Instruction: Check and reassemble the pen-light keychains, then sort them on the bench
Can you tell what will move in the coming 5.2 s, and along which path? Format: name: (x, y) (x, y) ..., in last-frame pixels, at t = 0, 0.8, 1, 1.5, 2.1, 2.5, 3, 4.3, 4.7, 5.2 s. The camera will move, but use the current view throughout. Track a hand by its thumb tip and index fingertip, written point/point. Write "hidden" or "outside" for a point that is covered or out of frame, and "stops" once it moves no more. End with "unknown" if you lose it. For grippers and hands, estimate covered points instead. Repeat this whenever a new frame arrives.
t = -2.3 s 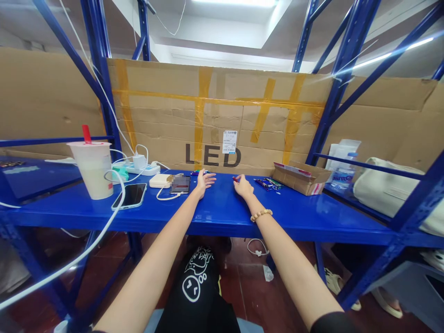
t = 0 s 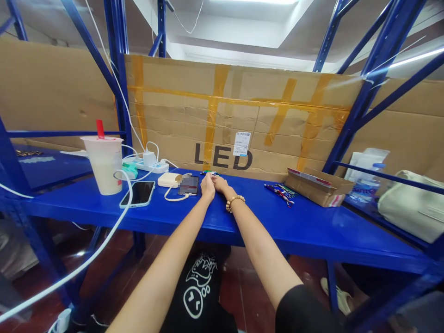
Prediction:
pen-light keychain: (213, 177) (227, 184) (230, 186) (227, 183) (228, 185) stops
left hand: (213, 171)/(215, 175) (225, 178)/(225, 178) (227, 179)/(226, 179) (223, 176)/(223, 176) (220, 170)/(227, 177) (212, 168)/(225, 173) stops
right hand: (208, 182)/(209, 179) (227, 180)/(224, 189) (228, 178)/(225, 188) (225, 183)/(224, 182) (227, 180)/(225, 185) (226, 182)/(224, 187) (224, 185)/(224, 187) (224, 187)/(224, 189) (227, 183)/(224, 188) (226, 183)/(223, 189)

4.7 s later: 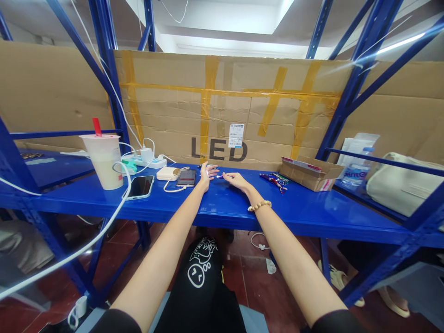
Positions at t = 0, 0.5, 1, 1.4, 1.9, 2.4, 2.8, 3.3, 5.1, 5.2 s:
right hand: (221, 173)/(220, 179) (221, 174)/(219, 180) (219, 177)/(219, 180) (219, 176)/(219, 180) (220, 174)/(219, 180) (220, 174)/(220, 180) (220, 174)/(219, 180) (219, 175)/(220, 181) (206, 172)/(209, 169) (204, 172)/(207, 169)

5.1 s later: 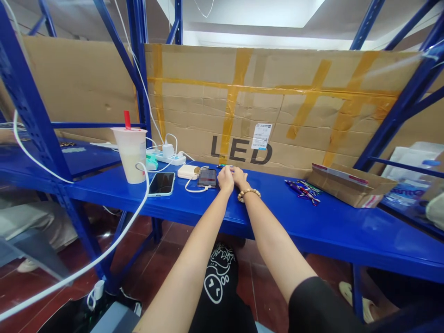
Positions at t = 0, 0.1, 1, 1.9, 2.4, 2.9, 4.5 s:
pen-light keychain: hidden hidden hidden (234, 176) (238, 173) (242, 172) (243, 177)
right hand: (227, 173)/(229, 170) (225, 172)/(227, 169) (224, 175)/(225, 170) (235, 180)/(236, 180) (243, 172)/(239, 174) (247, 172)/(241, 172) (245, 176)/(242, 183)

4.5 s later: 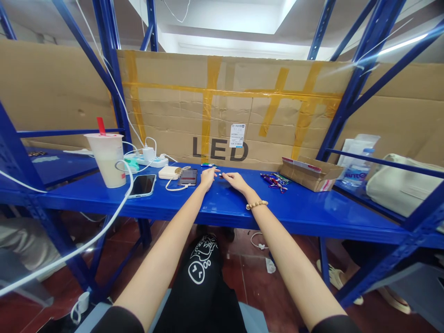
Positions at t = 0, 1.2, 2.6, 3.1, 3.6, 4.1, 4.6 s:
pen-light keychain: (221, 174) (222, 179) (222, 181) (222, 181) (222, 181) (222, 180) (232, 174)
left hand: (216, 166)/(217, 167) (206, 161)/(221, 168) stops
right hand: (221, 173)/(220, 180) (219, 177)/(219, 181) (218, 179)/(218, 184) (219, 177)/(217, 182) (218, 179)/(218, 185) (218, 177)/(218, 183) (230, 176)/(229, 174)

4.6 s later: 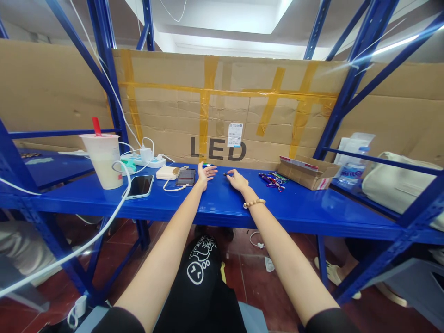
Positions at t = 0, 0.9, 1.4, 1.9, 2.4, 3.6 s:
pen-light keychain: hidden hidden hidden (210, 170) (216, 171) (219, 172)
right hand: (228, 175)/(227, 173) (205, 172)/(206, 167) (203, 171)/(204, 167) (206, 172)/(208, 170) (218, 167)/(216, 177) (218, 169)/(220, 181)

